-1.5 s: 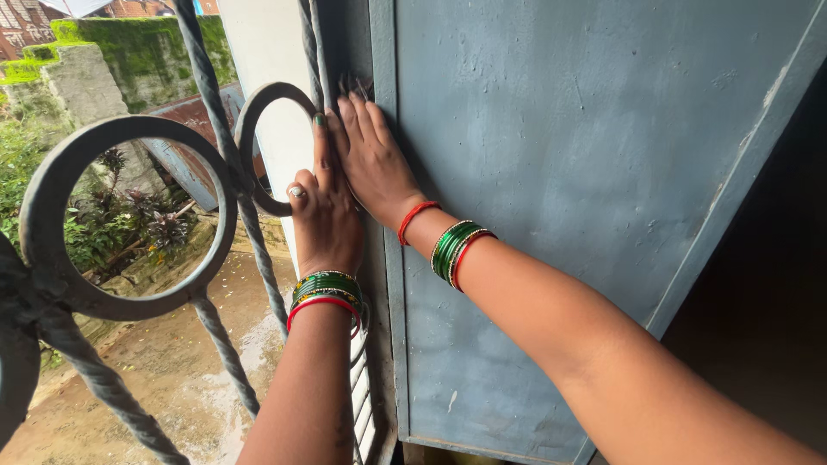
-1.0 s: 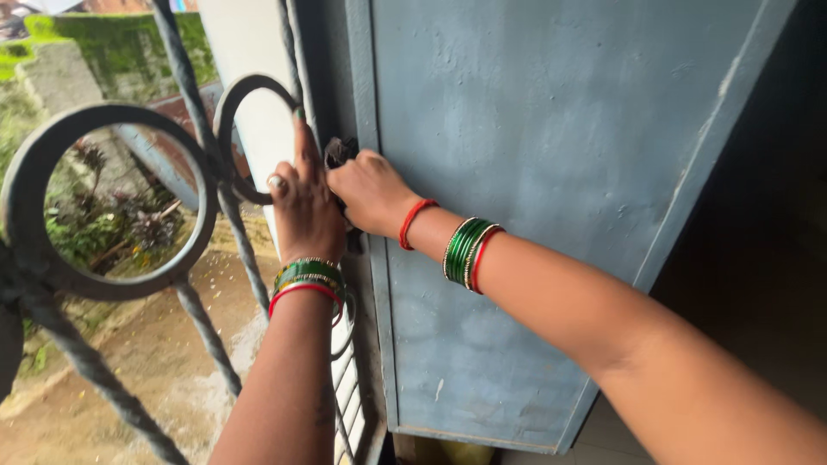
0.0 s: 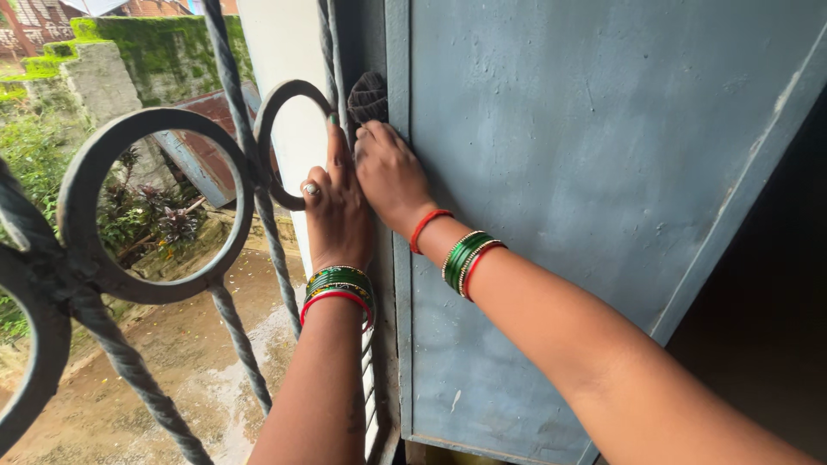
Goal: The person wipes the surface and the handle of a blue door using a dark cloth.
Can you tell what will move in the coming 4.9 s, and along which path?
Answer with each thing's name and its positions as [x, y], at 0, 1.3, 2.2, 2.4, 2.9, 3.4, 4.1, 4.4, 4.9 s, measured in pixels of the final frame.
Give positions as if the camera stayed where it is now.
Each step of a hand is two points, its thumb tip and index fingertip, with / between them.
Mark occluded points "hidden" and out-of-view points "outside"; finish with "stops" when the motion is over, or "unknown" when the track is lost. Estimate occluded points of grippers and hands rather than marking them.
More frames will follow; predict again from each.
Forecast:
dark cloth: [368, 101] [385, 27] [368, 123] [369, 136] [386, 211] [423, 203] [363, 178] [362, 185] [394, 310]
left hand: [346, 193]/[339, 143] [341, 196]/[327, 139] [348, 190]/[343, 140] [348, 192]/[346, 142] [342, 198]/[334, 142] [349, 209]/[345, 156] [334, 243]/[337, 192] [339, 243]/[338, 196] [342, 248]/[339, 198]
right hand: [361, 157]/[359, 141] [361, 47]/outside [363, 149]/[364, 138] [371, 165]/[367, 153] [371, 129]/[362, 107] [365, 182]/[362, 163] [383, 139]/[354, 112] [368, 157]/[355, 138] [383, 252]/[371, 255]

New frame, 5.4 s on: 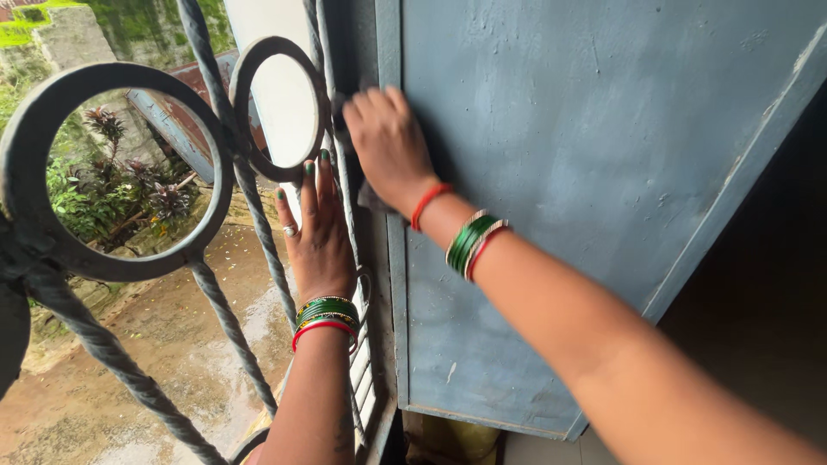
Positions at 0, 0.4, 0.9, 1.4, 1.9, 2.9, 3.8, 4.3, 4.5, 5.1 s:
dark cloth: [362, 161] [385, 305] [365, 114] [371, 140] [400, 316] [375, 194] [438, 159] [372, 132] [371, 134] [425, 304]
left hand: [333, 221]/[330, 173] [343, 228]/[332, 175] [331, 227]/[330, 174] [333, 248]/[321, 182] [330, 248]/[301, 202] [330, 241]/[321, 226] [325, 252]/[314, 227] [326, 243]/[316, 228] [325, 244]/[316, 228] [324, 243]/[305, 217]
right hand: [354, 120]/[350, 119] [374, 257]/[375, 259] [364, 62]/[338, 57] [369, 180]/[367, 179] [375, 264]/[380, 265] [374, 231]/[374, 210] [354, 123]/[350, 73] [361, 180]/[362, 140] [361, 188]/[361, 152] [378, 319]/[382, 303]

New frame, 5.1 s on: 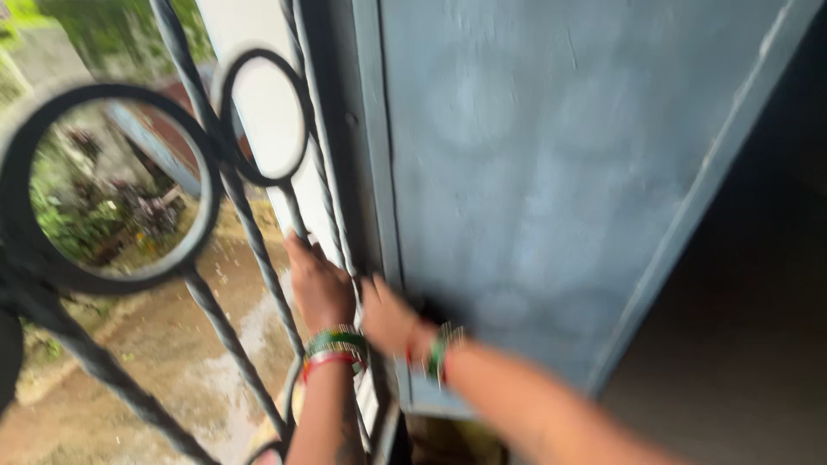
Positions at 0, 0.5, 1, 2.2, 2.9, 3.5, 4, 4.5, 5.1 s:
dark cloth: [424, 310] [393, 370] [334, 68] [317, 101] [242, 74] [248, 69] [365, 111] [298, 114] [283, 105]
left hand: [319, 257]/[298, 233] [318, 258]/[301, 236] [319, 255]/[309, 243] [313, 228]/[285, 214] [328, 206]/[316, 214] [321, 193]/[312, 197] [305, 194]/[307, 193] [296, 195]/[302, 197] [301, 205]/[304, 201]
right hand: [378, 328]/[381, 313] [384, 326]/[379, 332] [350, 122]/[325, 81] [339, 92]/[324, 46] [226, 127]/[203, 80] [250, 79]/[234, 34] [264, 63]/[235, 43] [271, 51]/[252, 34] [286, 79]/[232, 77]

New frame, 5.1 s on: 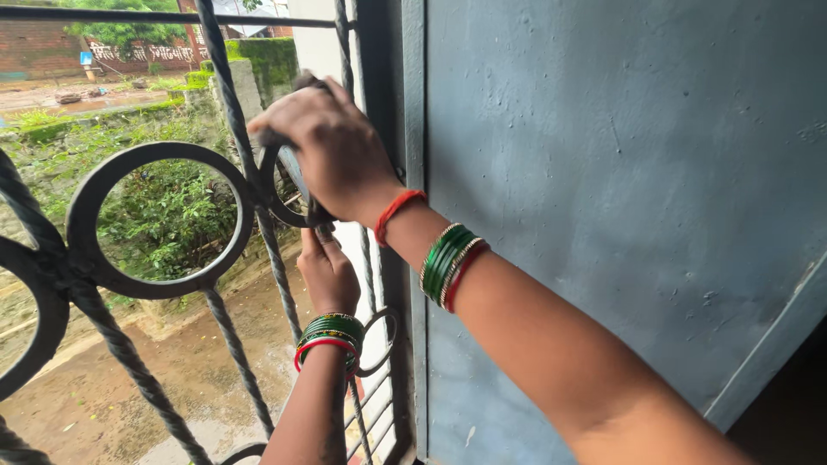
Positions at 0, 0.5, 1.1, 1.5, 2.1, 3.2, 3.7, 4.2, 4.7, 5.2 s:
dark cloth: [300, 149] [315, 166] [330, 182] [295, 120] [299, 114] [357, 201] [345, 147] [345, 160] [342, 225] [337, 200]
left hand: [321, 230]/[329, 225] [317, 231]/[321, 223] [319, 227]/[324, 223] [335, 232]/[336, 224] [343, 235]/[345, 223] [275, 215]/[316, 196] [278, 216]/[311, 195] [278, 218]/[309, 196] [276, 216]/[313, 196] [279, 219]/[315, 206]
right hand: [305, 128]/[260, 124] [294, 132]/[273, 103] [301, 133]/[271, 112] [265, 161]/[243, 133] [279, 167]/[252, 142] [362, 217]/[349, 168] [337, 163]/[338, 113] [347, 171]/[346, 133] [339, 213]/[337, 182] [332, 217]/[322, 195]

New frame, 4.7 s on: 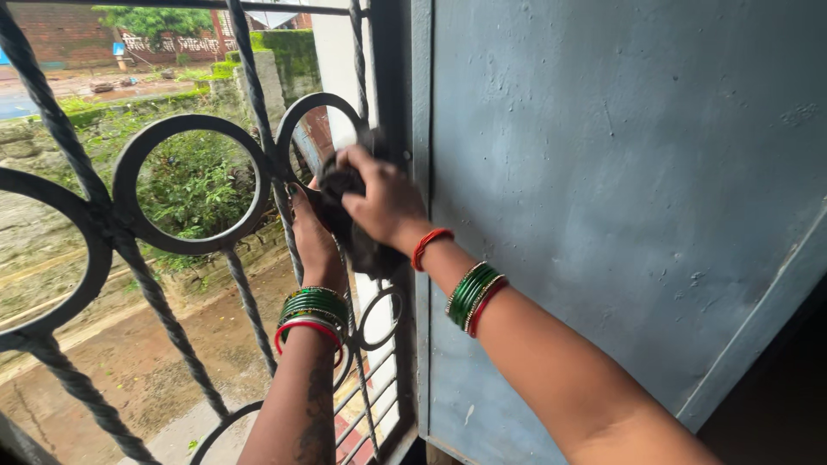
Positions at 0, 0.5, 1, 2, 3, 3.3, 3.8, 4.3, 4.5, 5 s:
dark cloth: [351, 200] [348, 177] [286, 112] [337, 205] [280, 141] [305, 201] [282, 161] [352, 203] [321, 147] [345, 216]
left hand: [292, 190]/[326, 174] [294, 193]/[328, 183] [273, 232]/[295, 211] [240, 214]/[300, 204] [246, 217]/[306, 212] [244, 216]/[301, 217] [253, 217]/[306, 216] [260, 206]/[301, 215] [267, 212]/[305, 223] [253, 207]/[305, 219]
right hand: [349, 189]/[348, 159] [342, 193]/[334, 171] [283, 156]/[271, 129] [335, 222]/[321, 201] [283, 142]/[265, 112] [311, 229]/[293, 220] [282, 173]/[262, 142] [350, 188]/[330, 176] [328, 139]/[317, 103] [362, 223]/[339, 215]

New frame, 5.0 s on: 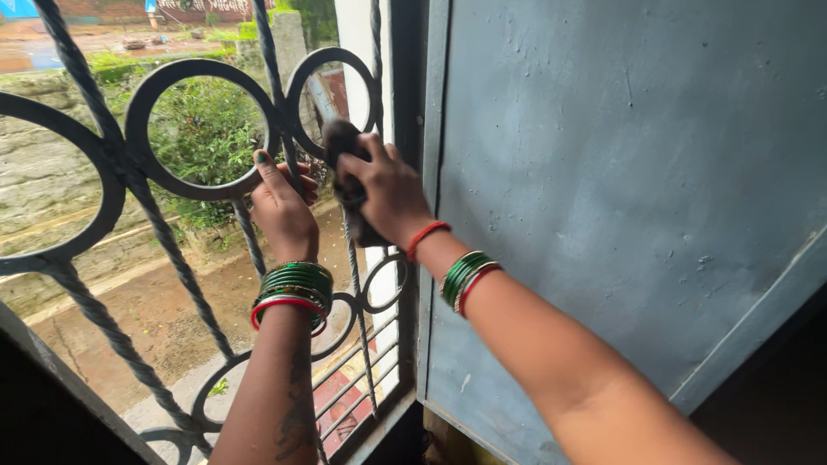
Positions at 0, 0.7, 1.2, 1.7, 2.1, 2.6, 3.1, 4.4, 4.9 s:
dark cloth: [350, 174] [366, 123] [311, 78] [293, 91] [325, 81] [324, 77] [312, 89] [337, 93] [327, 86]
left hand: [258, 157]/[311, 175] [282, 185]/[292, 172] [275, 109]/[227, 91] [241, 68]/[273, 104] [242, 69]/[280, 99] [243, 68]/[294, 104] [259, 61]/[304, 118] [250, 69]/[300, 122] [250, 73]/[297, 124]
right hand: [367, 182]/[344, 173] [385, 149]/[364, 130] [331, 86]/[297, 35] [307, 81]/[283, 25] [342, 76]/[318, 26] [352, 78]/[328, 31] [338, 82]/[304, 39] [357, 91]/[348, 39] [346, 98]/[316, 44]

